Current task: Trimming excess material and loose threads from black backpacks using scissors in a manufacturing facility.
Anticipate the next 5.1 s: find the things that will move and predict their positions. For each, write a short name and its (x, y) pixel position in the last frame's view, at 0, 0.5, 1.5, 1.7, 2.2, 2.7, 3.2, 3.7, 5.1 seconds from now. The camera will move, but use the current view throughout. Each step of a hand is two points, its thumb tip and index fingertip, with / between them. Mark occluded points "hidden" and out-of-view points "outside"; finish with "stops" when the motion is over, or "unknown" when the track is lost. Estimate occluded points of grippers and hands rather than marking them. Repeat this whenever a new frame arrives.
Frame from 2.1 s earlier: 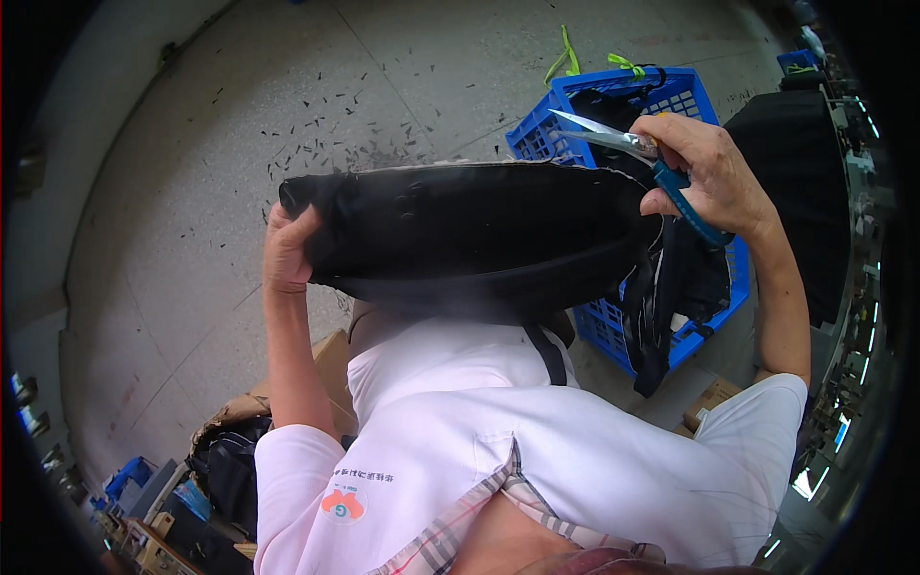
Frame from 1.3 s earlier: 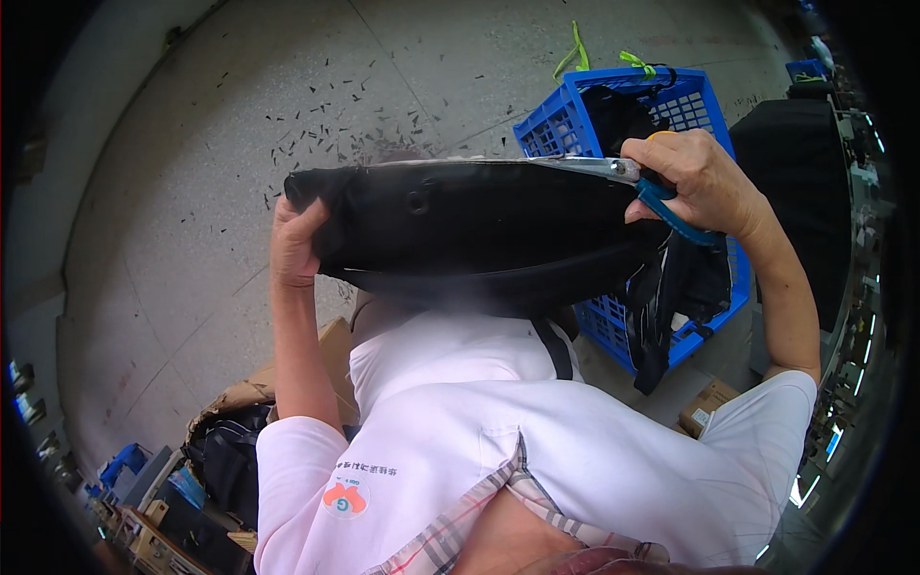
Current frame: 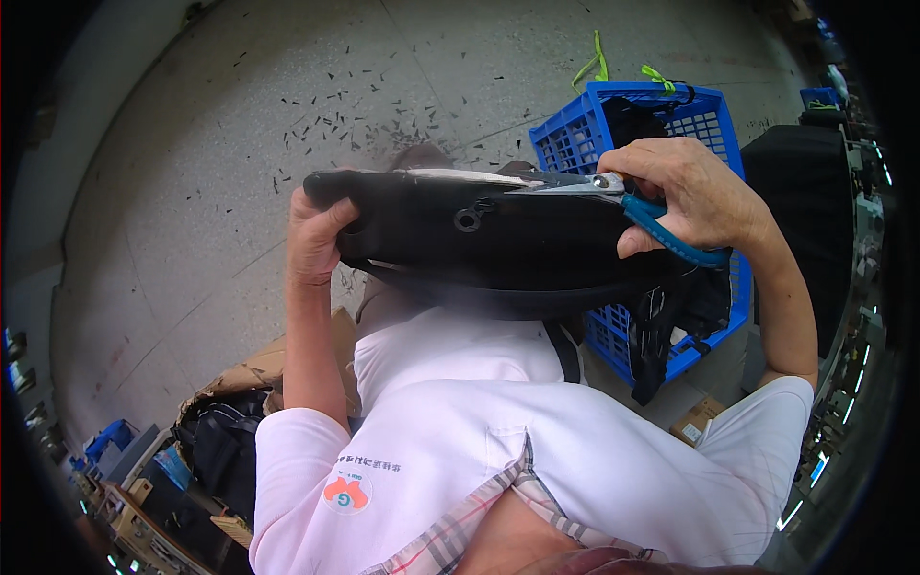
scissors with teal and yellow handles: (609, 185) (599, 192) (576, 146) (537, 127) (497, 143) (656, 256) (653, 338) (662, 328) (733, 159)
black backpack panel: (489, 241) (483, 241) (120, 228) (156, 327) outside hidden hidden hidden hidden
black backpack panel: hidden hidden hidden hidden hidden (656, 197) (656, 197) (656, 197) (457, 146)
left hand: (353, 205)/(356, 179) (357, 206)/(359, 181) (94, 383)/(89, 347) (112, 522)/(105, 503) outside (157, 376)/(145, 371) (310, 147)/(315, 114) (469, 214)/(488, 186) (479, 119)/(521, 98)
right hand: (620, 268)/(615, 183) (600, 264)/(603, 189) (570, 158)/(550, 141) (529, 138)/(514, 127) (488, 165)/(472, 142) (640, 259)/(655, 248) (650, 344)/(664, 330) (651, 337)/(665, 328) (686, 175)/(718, 131)

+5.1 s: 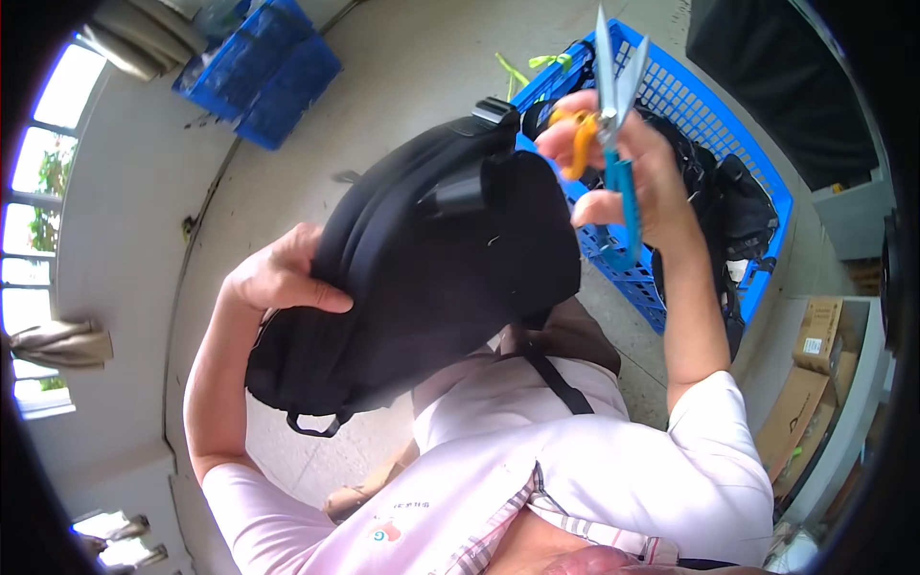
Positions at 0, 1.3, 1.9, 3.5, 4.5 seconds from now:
scissors with teal and yellow handles: (608, 129) (715, 199) (698, 170) (494, 243) (456, 255)
black backpack panel: (424, 273) (515, 291) (521, 334) hidden (455, 304)
left hand: (348, 306)/(376, 256) (304, 307)/(318, 291) (317, 341)/(331, 274) unknown
right hand: (562, 208)/(569, 113) (703, 234)/(690, 192) (709, 277)/(652, 156) (489, 300)/(505, 237) (459, 323)/(466, 246)

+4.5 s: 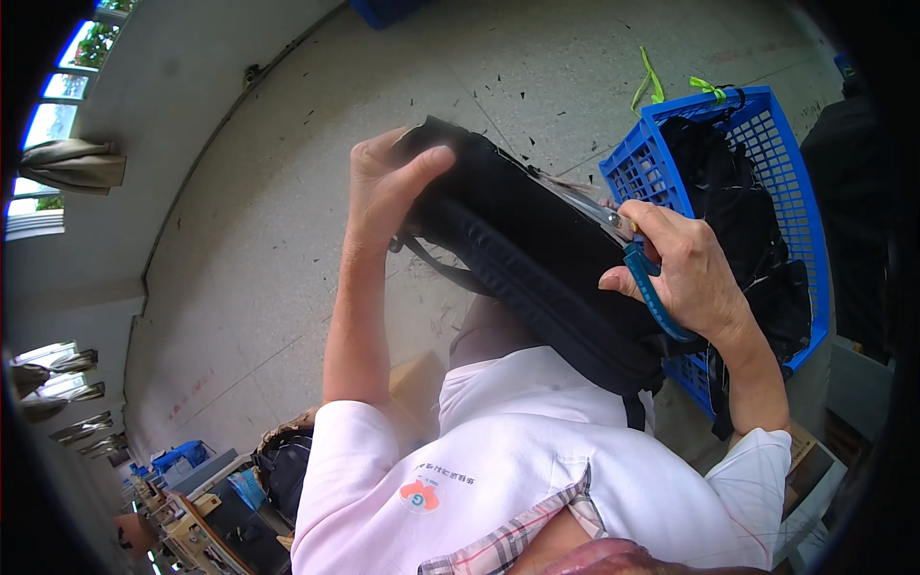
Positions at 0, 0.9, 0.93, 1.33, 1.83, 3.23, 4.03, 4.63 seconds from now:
scissors with teal and yellow handles: (622, 227) (620, 176) (618, 177) (613, 179) (610, 182) (679, 128) (726, 183) (750, 218)
black backpack panel: (525, 256) (552, 262) (552, 263) (556, 266) (560, 267) (604, 257) (659, 124) (555, 262)
left hand: (451, 153)/(450, 150) (492, 162)/(482, 157) (494, 162)/(484, 158) (498, 165)/(487, 152) (507, 169)/(496, 163) (582, 157)/(561, 147) (474, 51)/(496, 34) (535, 195)/(537, 169)
right hand: (598, 292)/(630, 223) (595, 260)/(632, 164) (596, 261)/(632, 162) (594, 246)/(629, 174) (594, 245)/(623, 170) (645, 207)/(650, 141) (758, 182)/(739, 118) (730, 286)/(745, 198)

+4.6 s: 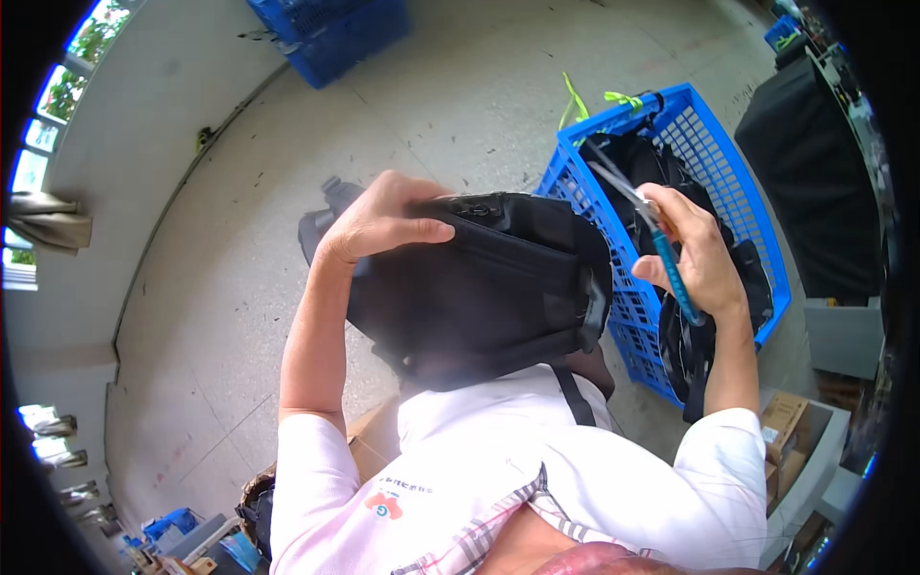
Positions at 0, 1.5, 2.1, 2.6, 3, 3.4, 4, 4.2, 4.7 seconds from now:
scissors with teal and yellow handles: (648, 213) (635, 256) (634, 256) (580, 222) (568, 208) (598, 214) (605, 206) (588, 204) (575, 209)
black backpack panel: (474, 287) (492, 305) (489, 307) (477, 309) (444, 300) (462, 291) (493, 281) (489, 282) (480, 281)
left hand: (446, 232)/(451, 208) (468, 265)/(477, 233) (478, 272)/(484, 237) (412, 231)/(389, 232) (293, 265)/(267, 281) (334, 257)/(288, 218) (369, 207)/(372, 196) (362, 214)/(368, 198) (356, 223)/(363, 205)
right hand: (634, 277)/(646, 196) (625, 304)/(650, 259) (630, 299)/(655, 256) (572, 268)/(561, 238) (563, 251)/(554, 225) (596, 266)/(576, 239) (600, 275)/(609, 199) (590, 260)/(597, 194) (573, 242)/(592, 207)

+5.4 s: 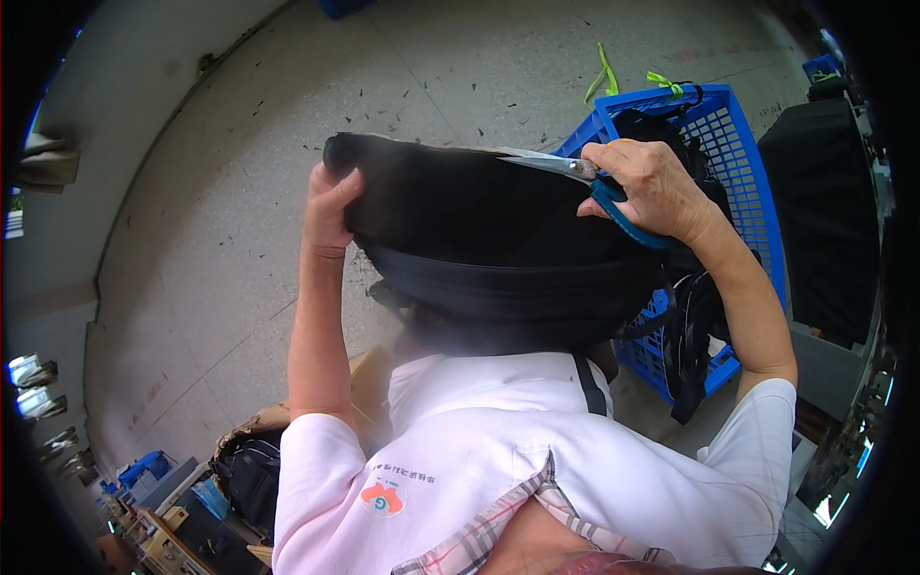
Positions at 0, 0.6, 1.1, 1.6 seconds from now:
scissors with teal and yellow handles: (582, 170) (582, 163) (553, 168) (550, 175)
left hand: (361, 175)/(372, 149) (352, 180)/(364, 153) (347, 195)/(357, 163) (351, 199)/(365, 168)
right hand: (582, 211)/(594, 164) (573, 219)/(586, 165) (555, 228)/(557, 162) (551, 224)/(558, 173)

